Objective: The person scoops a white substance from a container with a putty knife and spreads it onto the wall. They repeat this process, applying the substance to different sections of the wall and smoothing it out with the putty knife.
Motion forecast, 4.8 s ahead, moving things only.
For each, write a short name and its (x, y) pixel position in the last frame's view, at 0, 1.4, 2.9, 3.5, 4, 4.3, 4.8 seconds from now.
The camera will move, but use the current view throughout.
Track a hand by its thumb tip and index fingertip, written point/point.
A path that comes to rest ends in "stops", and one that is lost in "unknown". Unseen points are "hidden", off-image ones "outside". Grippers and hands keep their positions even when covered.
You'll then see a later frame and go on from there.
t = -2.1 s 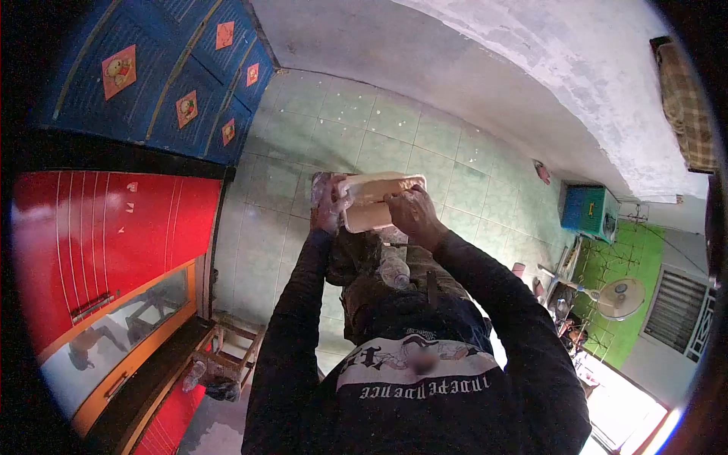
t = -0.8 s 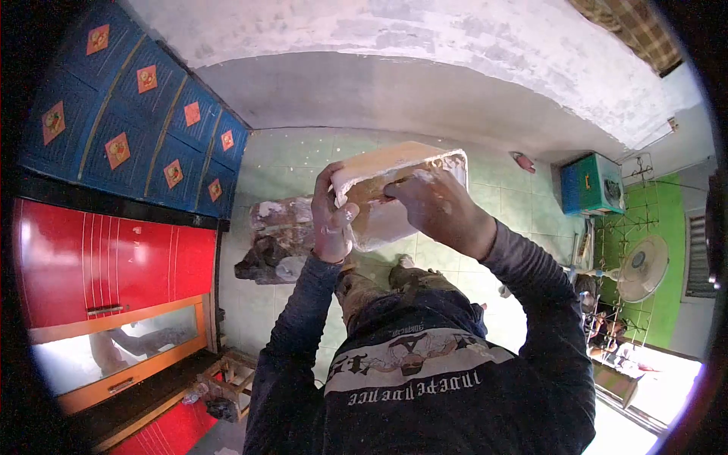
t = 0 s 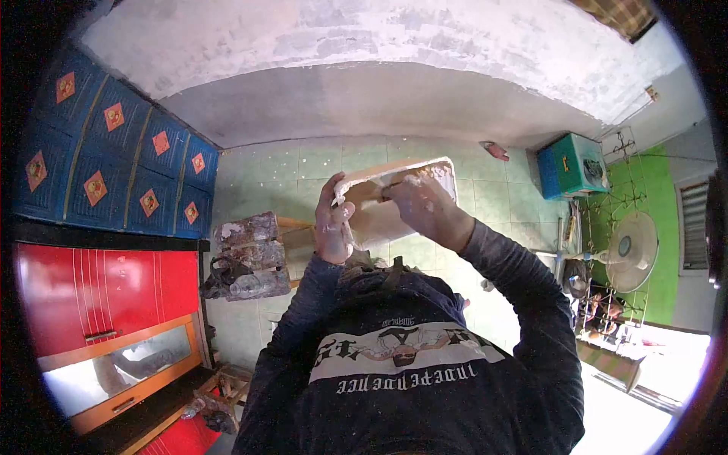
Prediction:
rectangular plastic putty container: (390, 201) (363, 64) (463, 77) (449, 75) (444, 81) (445, 90) (443, 75)
red plastic putty knife: (379, 197) (355, 65) (456, 73) (438, 75) (435, 94) (442, 85) (451, 89)
left hand: (348, 205)/(342, 173) (329, 62)/(327, 54) (423, 59)/(419, 58) (411, 57)/(411, 58) (410, 62)/(414, 66) (416, 75)/(409, 74) (415, 63)/(398, 61)
right hand: (392, 195)/(388, 196) (366, 67)/(359, 65) (475, 76)/(462, 68) (458, 79)/(442, 70) (448, 91)/(437, 88) (457, 81)/(446, 81) (475, 94)/(457, 82)

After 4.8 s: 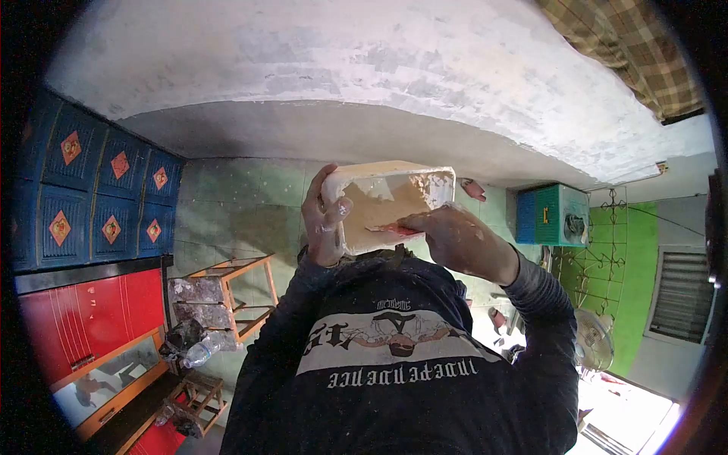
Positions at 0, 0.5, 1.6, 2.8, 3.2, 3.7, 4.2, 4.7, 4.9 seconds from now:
rectangular plastic putty container: (389, 206) (378, 212) (372, 210) (379, 196) (374, 195) (369, 193) (378, 205) (360, 201) (368, 205)
red plastic putty knife: (396, 229) (390, 230) (356, 208) (342, 195) (349, 194) (358, 181) (364, 209) (361, 231) (376, 241)
left hand: (345, 199)/(334, 166) (340, 213)/(326, 172) (325, 204)/(317, 171) (321, 184)/(322, 151) (312, 185)/(317, 152) (320, 187)/(309, 152) (322, 199)/(318, 168) (320, 200)/(298, 164) (331, 205)/(312, 171)
right hand: (428, 239)/(406, 218) (417, 223)/(394, 218) (380, 213)/(360, 195) (358, 201)/(339, 182) (365, 196)/(345, 187) (375, 187)/(351, 171) (384, 206)/(362, 200) (375, 243)/(347, 224) (395, 255)/(369, 236)

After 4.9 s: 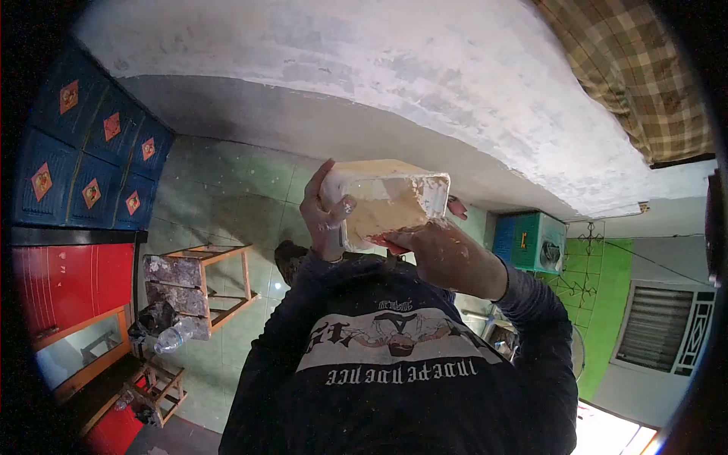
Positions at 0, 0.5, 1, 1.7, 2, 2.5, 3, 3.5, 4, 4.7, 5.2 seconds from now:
rectangular plastic putty container: (384, 204) (375, 195) (369, 187) (346, 182) (317, 174) (269, 162) (248, 170) (240, 165) (232, 155) (227, 167) (219, 170)
red plastic putty knife: (392, 239) (426, 206) (402, 216) (368, 183) (323, 189) (262, 159) (246, 171) (229, 165) (232, 169) (222, 164) (205, 134)
left hand: (350, 198)/(332, 161) (342, 201)/(320, 163) (341, 201)/(310, 171) (310, 186)/(291, 164) (273, 174)/(263, 156) (236, 162)/(231, 137) (217, 158)/(216, 141) (204, 152)/(205, 143) (190, 147)/(191, 133) (190, 155)/(194, 149) (179, 161)/(188, 154)
right hand: (410, 254)/(387, 234) (439, 207)/(424, 190) (419, 211)/(415, 205) (385, 209)/(375, 182) (332, 221)/(314, 185) (289, 161)/(260, 153) (252, 165)/(240, 165) (240, 156)/(228, 157) (253, 165)/(235, 162) (225, 145)/(230, 144) (211, 115)/(204, 120)

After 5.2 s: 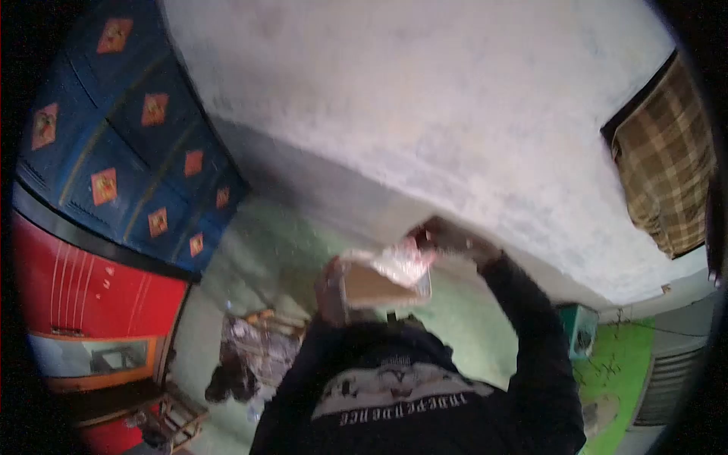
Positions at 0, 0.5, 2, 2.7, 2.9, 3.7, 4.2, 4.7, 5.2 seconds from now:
rectangular plastic putty container: (383, 280) (361, 239) (325, 163) (323, 167) (321, 175) (322, 175) (313, 176) stops
red plastic putty knife: (405, 258) (380, 249) (442, 21) (456, 25) (442, 67) (423, 24) (399, 100) (393, 7) outside
left hand: (342, 261)/(342, 253) (319, 227)/(316, 219) (292, 127)/(311, 138) (288, 135)/(309, 141) (290, 140)/(305, 149) (290, 147)/(306, 154) (277, 147)/(296, 153) stops
right hand: (414, 243)/(403, 243) (399, 247)/(374, 244) (434, 42)/(436, 17) (463, 45)/(455, 19) (437, 89)/(435, 59) (420, 48)/(415, 16) (387, 118)/(390, 90) (383, 28)/(388, 0) outside

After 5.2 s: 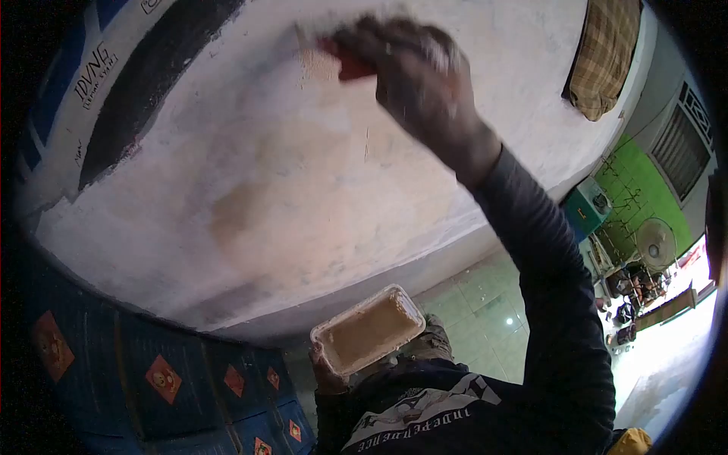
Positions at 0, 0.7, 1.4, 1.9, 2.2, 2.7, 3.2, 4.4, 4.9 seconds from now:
rectangular plastic putty container: (369, 330) (358, 341) (353, 341) (336, 349) (336, 341) (345, 330) (347, 326) (350, 317) (357, 301)
red plastic putty knife: (345, 45) (343, 199) (303, 82) (352, 261) (349, 317) (372, 342) (370, 326) (400, 273) (373, 313)
left hand: (321, 341)/(332, 328) (311, 356)/(321, 339) (302, 353)/(317, 339) (289, 363)/(302, 348) (294, 345)/(302, 330) (305, 339)/(307, 326) (305, 330)/(314, 319) (301, 323)/(310, 309) (305, 304)/(319, 290)
right hand: (370, 64)/(340, 29) (349, 234)/(338, 195) (321, 116)/(295, 80) (350, 279)/(340, 262) (374, 328)/(345, 314) (386, 345)/(369, 341) (396, 334)/(371, 326) (428, 281)/(409, 270) (401, 330)/(375, 310)

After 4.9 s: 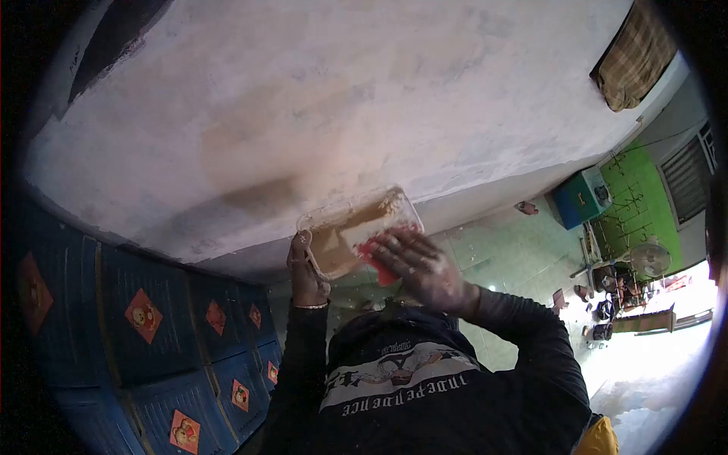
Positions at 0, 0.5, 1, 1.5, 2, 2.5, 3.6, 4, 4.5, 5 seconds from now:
rectangular plastic putty container: (356, 232) (369, 252) (373, 254) (368, 256) (377, 260) hidden (333, 282) (347, 279) (377, 261) (344, 265)
red plastic putty knife: (375, 245) (406, 278) hidden (314, 61) outside hidden (493, 133) (461, 157) (518, 161) (385, 244)
left hand: (300, 230)/(316, 217) (322, 246)/(324, 236) (326, 255)/(331, 241) (333, 269)/(327, 255) (330, 264)/(336, 248) unknown
right hand: (403, 268)/(379, 241) (424, 279)/(410, 266) unknown

